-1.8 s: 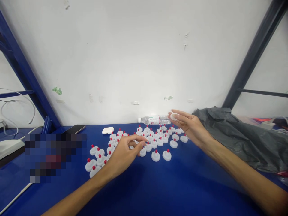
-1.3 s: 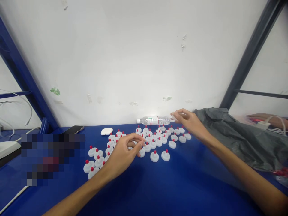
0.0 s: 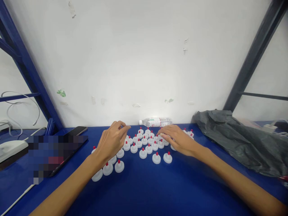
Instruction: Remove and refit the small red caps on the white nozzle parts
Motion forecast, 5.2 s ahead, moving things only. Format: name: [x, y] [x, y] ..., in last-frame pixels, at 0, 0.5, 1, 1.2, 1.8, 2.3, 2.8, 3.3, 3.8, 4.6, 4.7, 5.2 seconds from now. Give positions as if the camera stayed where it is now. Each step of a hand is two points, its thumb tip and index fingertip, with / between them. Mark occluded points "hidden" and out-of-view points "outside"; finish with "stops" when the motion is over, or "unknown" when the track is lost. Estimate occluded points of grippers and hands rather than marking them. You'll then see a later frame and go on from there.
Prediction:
white nozzle part with red cap: hidden hidden hidden hidden [151, 145] [147, 150] [146, 157] [144, 168] stops
left hand: [125, 131]/[130, 128] [127, 131]/[131, 129] [130, 133]/[132, 132] [134, 136]/[138, 135] [144, 146]/[150, 145] [155, 160]/[160, 153] [139, 141]/[142, 147] [100, 119]/[102, 129] [109, 124]/[112, 135] [115, 126]/[119, 135] [112, 125]/[117, 134] [112, 129]/[110, 130]
right hand: [163, 136]/[157, 136] [145, 140]/[140, 136] [142, 132]/[144, 138] [149, 138]/[144, 135] [150, 151]/[143, 141] [152, 159]/[144, 159] [146, 162]/[141, 153] [171, 123]/[165, 125] [180, 118]/[169, 125] [172, 122]/[159, 130] [172, 123]/[159, 130] [168, 130]/[170, 135]

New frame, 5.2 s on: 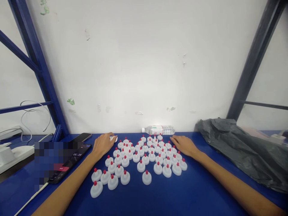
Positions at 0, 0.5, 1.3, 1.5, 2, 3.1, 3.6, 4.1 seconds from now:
left hand: [116, 136]/[113, 137] [109, 137]/[110, 132] [116, 140]/[116, 141] [116, 140]/[116, 142] [116, 140]/[116, 142] [116, 142]/[117, 143] [122, 138]/[120, 140] [115, 133]/[116, 133]

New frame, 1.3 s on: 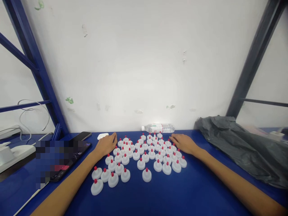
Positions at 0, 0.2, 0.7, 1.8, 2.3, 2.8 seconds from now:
left hand: [116, 138]/[115, 140] [116, 138]/[115, 140] [116, 138]/[115, 140] [116, 140]/[117, 141] [122, 136]/[119, 138] [115, 131]/[115, 131]

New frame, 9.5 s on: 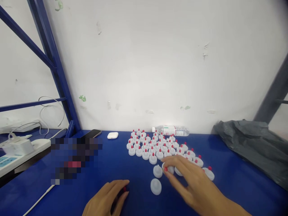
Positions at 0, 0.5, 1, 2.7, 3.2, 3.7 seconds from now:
white nozzle part: [169, 169] [170, 169] [171, 170] [167, 184] stops
white nozzle part: hidden hidden hidden hidden [171, 209] [165, 198]
small red cap: hidden hidden [107, 185] [120, 187] hidden hidden
small red cap: hidden hidden hidden hidden [125, 199] [136, 189]
right hand: [169, 171]/[164, 168] outside [169, 170]/[167, 170] unknown

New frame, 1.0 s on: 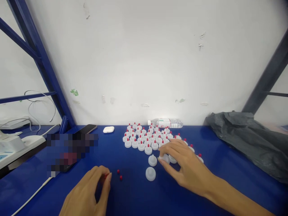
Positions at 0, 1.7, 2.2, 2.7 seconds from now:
white nozzle part: [165, 159] [161, 171] stops
white nozzle part: hidden hidden [164, 192] [158, 183]
small red cap: [105, 176] [118, 177] hidden hidden
small red cap: hidden hidden [122, 187] [132, 178]

